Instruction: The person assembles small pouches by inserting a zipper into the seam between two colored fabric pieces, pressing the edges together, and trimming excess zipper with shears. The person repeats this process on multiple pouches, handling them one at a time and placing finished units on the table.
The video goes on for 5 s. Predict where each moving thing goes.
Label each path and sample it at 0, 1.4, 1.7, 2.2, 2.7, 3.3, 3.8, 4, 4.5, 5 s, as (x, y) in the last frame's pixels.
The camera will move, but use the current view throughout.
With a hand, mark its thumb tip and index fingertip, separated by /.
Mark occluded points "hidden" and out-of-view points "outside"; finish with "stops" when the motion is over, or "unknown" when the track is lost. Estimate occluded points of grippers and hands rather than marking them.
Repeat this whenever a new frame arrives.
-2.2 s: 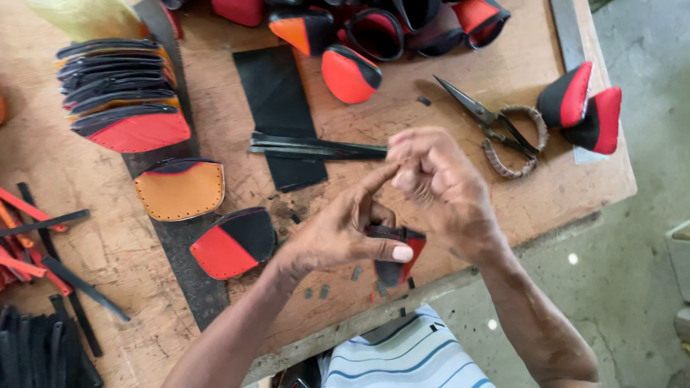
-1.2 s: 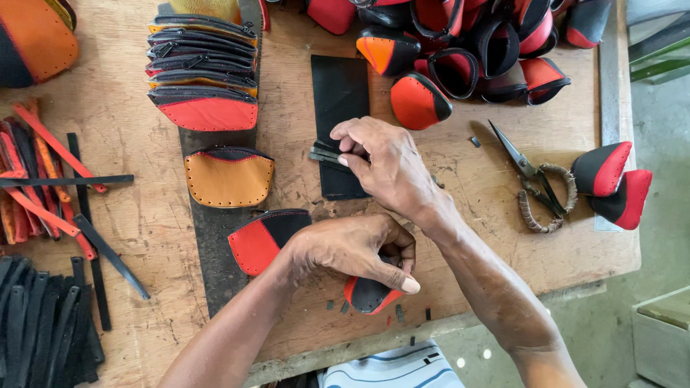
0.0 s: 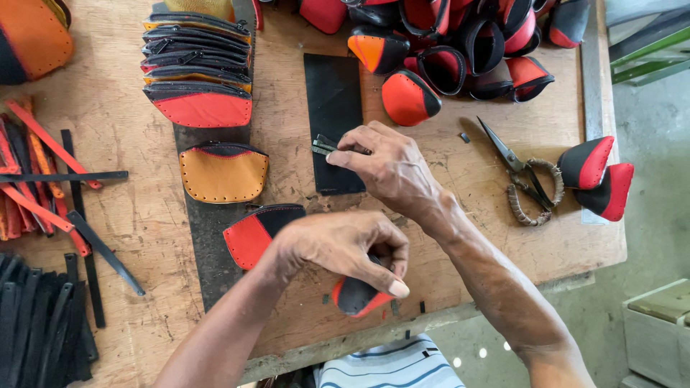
red and black leather pouch: (361, 293) (334, 204) (329, 200) (329, 197) (403, 172) (432, 206) (425, 217) (428, 224) stops
thin black leather strip: hidden (351, 163) (410, 178) (504, 223) hidden hidden (448, 235) (450, 231) (447, 228) (441, 229)
bunch of black leather strips: (328, 147) (354, 166) (368, 166) (377, 165) (367, 165) stops
left hand: (403, 296)/(390, 282) (348, 164)/(344, 166) (334, 151)/(332, 163) (344, 142)/(327, 146) (385, 185)/(382, 147) (420, 230)/(423, 195) (409, 221)/(421, 207) (413, 229)/(420, 217) (416, 231)/(424, 209) (421, 238)/(434, 206)
right hand: (355, 163)/(332, 158) (372, 169)/(367, 166) (443, 150)/(446, 145) (519, 184)/(522, 171) (409, 245)/(401, 247) (436, 259)/(429, 245) (451, 241)/(450, 233) (457, 240)/(453, 227) (453, 237)/(447, 223) (445, 232)/(448, 221)

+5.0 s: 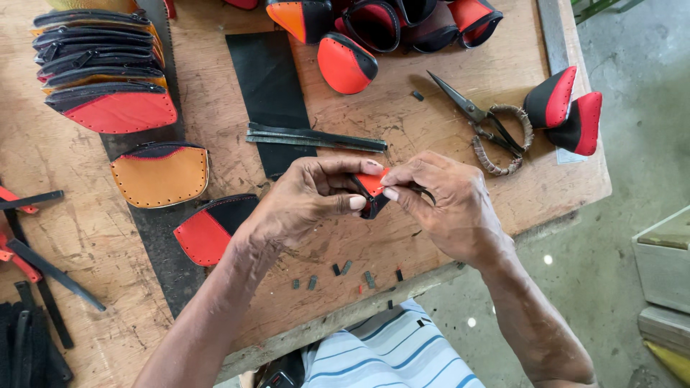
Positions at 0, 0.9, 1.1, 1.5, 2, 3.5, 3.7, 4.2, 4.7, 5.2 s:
red and black leather pouch: (372, 190) (383, 194) (383, 193) (382, 193) (383, 192) (371, 185) (371, 186) (385, 193) (384, 199) (378, 204)
thin black leather strip: (386, 189) (391, 211) (389, 211) (387, 212) (394, 204) (393, 196) (395, 201) (406, 208) (396, 219) (403, 216)
left hand: (365, 202)/(376, 166) (379, 207)/(388, 168) (381, 209)/(388, 168) (382, 210)/(387, 169) (384, 207)/(379, 178) (380, 207)/(360, 176) (390, 204)/(359, 176) (385, 213)/(360, 184) (381, 222)/(357, 187) (381, 234)/(348, 193)
right hand: (390, 192)/(391, 179) (399, 208)/(416, 203) (400, 208)/(416, 205) (404, 207)/(417, 207) (412, 211)/(417, 205) (405, 197)/(406, 193) (406, 206)/(407, 200) (419, 208)/(424, 202) (404, 213)/(412, 207) (421, 209)/(423, 202)

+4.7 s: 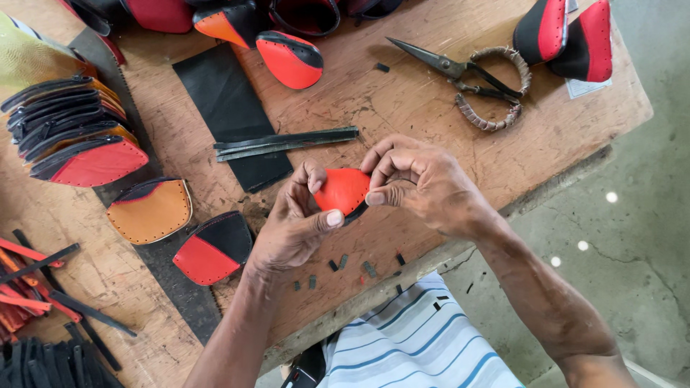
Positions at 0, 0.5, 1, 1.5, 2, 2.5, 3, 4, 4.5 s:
red and black leather pouch: (343, 193) (340, 199) (340, 200) (330, 195) (324, 198) (324, 193) (314, 203) (302, 202) (298, 211)
thin black leather strip: (360, 210) (366, 206) (364, 207) (355, 207) (350, 203) (350, 203) (352, 215) (337, 225) (329, 220)
left hand: (341, 218)/(316, 186) (344, 229)/(310, 193) (344, 234)/(309, 196) (346, 225)/(311, 185) (337, 215)/(306, 186) (344, 228)/(318, 174) (327, 236)/(305, 186) (312, 241)/(283, 189) (301, 251)/(279, 195)
right hand: (367, 202)/(377, 194) (382, 195)/(383, 187) (380, 196)/(384, 187) (370, 200)/(375, 193) (365, 198)/(369, 191) (361, 196)/(369, 188) (368, 208)/(375, 198) (356, 229)/(368, 217) (337, 218)/(345, 206)

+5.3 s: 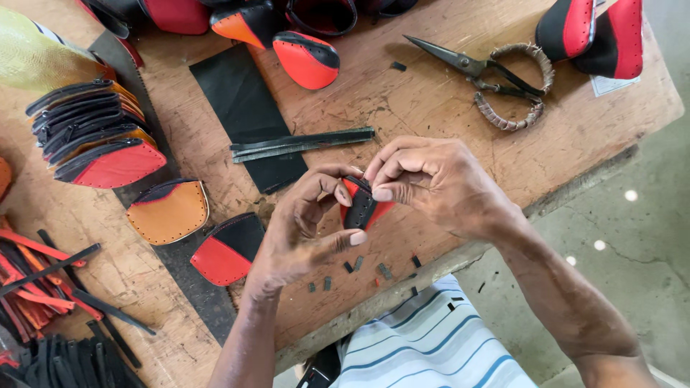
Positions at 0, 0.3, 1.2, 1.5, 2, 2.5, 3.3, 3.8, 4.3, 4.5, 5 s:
red and black leather pouch: (363, 204) (361, 206) (361, 209) (362, 207) (363, 209) (349, 203) (395, 155) (406, 142) (381, 141) (376, 149) (376, 141)
thin black leather strip: (363, 204) (362, 206) (363, 210) (362, 210) (362, 211) hidden hidden (417, 147) (393, 142) (382, 151) (385, 148)
shears with wrapped handles: (479, 71) (479, 71) (479, 71) (479, 71) (479, 71) (479, 71) (479, 71) (475, 80) (481, 194) (460, 219) (445, 232)
left hand: (365, 242)/(348, 205) (366, 245)/(353, 206) (368, 248)/(353, 207) (368, 248)/(352, 206) (368, 249)/(348, 207) (362, 209)/(335, 158) (398, 192)/(388, 157) (396, 161)/(398, 136) (370, 158)/(370, 131) (360, 150)/(362, 136) (368, 161)/(366, 138)
right hand: (378, 196)/(379, 193) (376, 192)/(379, 189) (375, 192)/(381, 187) (374, 192)/(381, 186) (374, 191)/(378, 190) (367, 182)/(372, 146) (408, 155)/(401, 124) (494, 122)/(509, 79) (467, 234)/(476, 209) (461, 255)/(464, 235) (454, 273)/(447, 249)

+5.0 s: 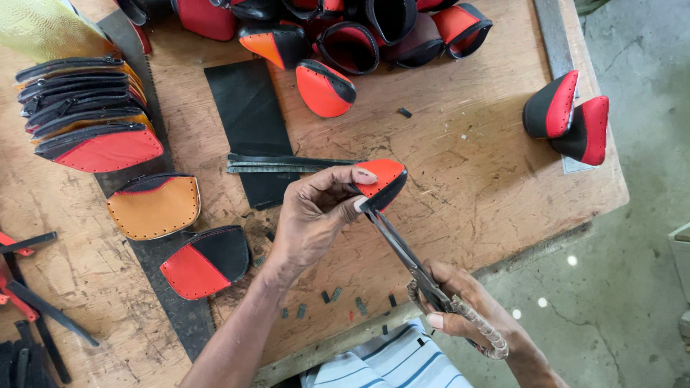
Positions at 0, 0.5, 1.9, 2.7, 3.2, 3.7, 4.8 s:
red and black leather pouch: (378, 184) (380, 184) (379, 182) (467, 162) (453, 160) (442, 161) (430, 180)
shears with wrapped handles: (425, 280) (430, 283) (483, 145) (475, 140) stops
left hand: (368, 202)/(369, 180) (365, 213)/(369, 184) (346, 214)/(353, 178) (388, 181)/(395, 136) (382, 250)/(388, 209) (391, 285)/(384, 278) (401, 288)/(376, 259)
right hand: (432, 325)/(426, 298) (429, 315)/(428, 294) (498, 170)/(513, 136) (460, 182)/(476, 170) (439, 193)/(440, 182) (432, 203)/(432, 185) (406, 222)/(412, 204)

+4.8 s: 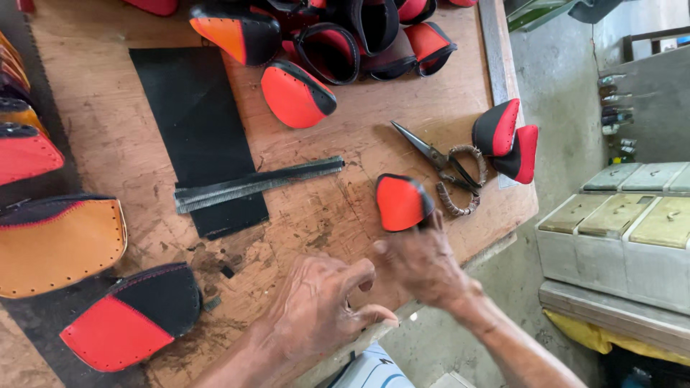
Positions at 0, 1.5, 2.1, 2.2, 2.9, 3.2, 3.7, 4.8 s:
red and black leather pouch: (403, 203) (402, 163) (426, 215) (418, 217) (409, 219) (411, 220) (408, 185) (377, 259)
left hand: (388, 322)/(358, 292) (392, 330)/(351, 301) (391, 327)/(359, 291) (390, 322)/(364, 288) (385, 304)/(363, 292) (398, 340)/(364, 297) (389, 323)/(350, 297) (369, 274)/(359, 224)
right hand: (380, 246)/(383, 225) (397, 182)/(403, 177) (425, 233)/(410, 213) (422, 233)/(408, 219) (388, 246)/(390, 226) (383, 252)/(384, 240) (394, 202)/(397, 187) (396, 243)/(402, 217)

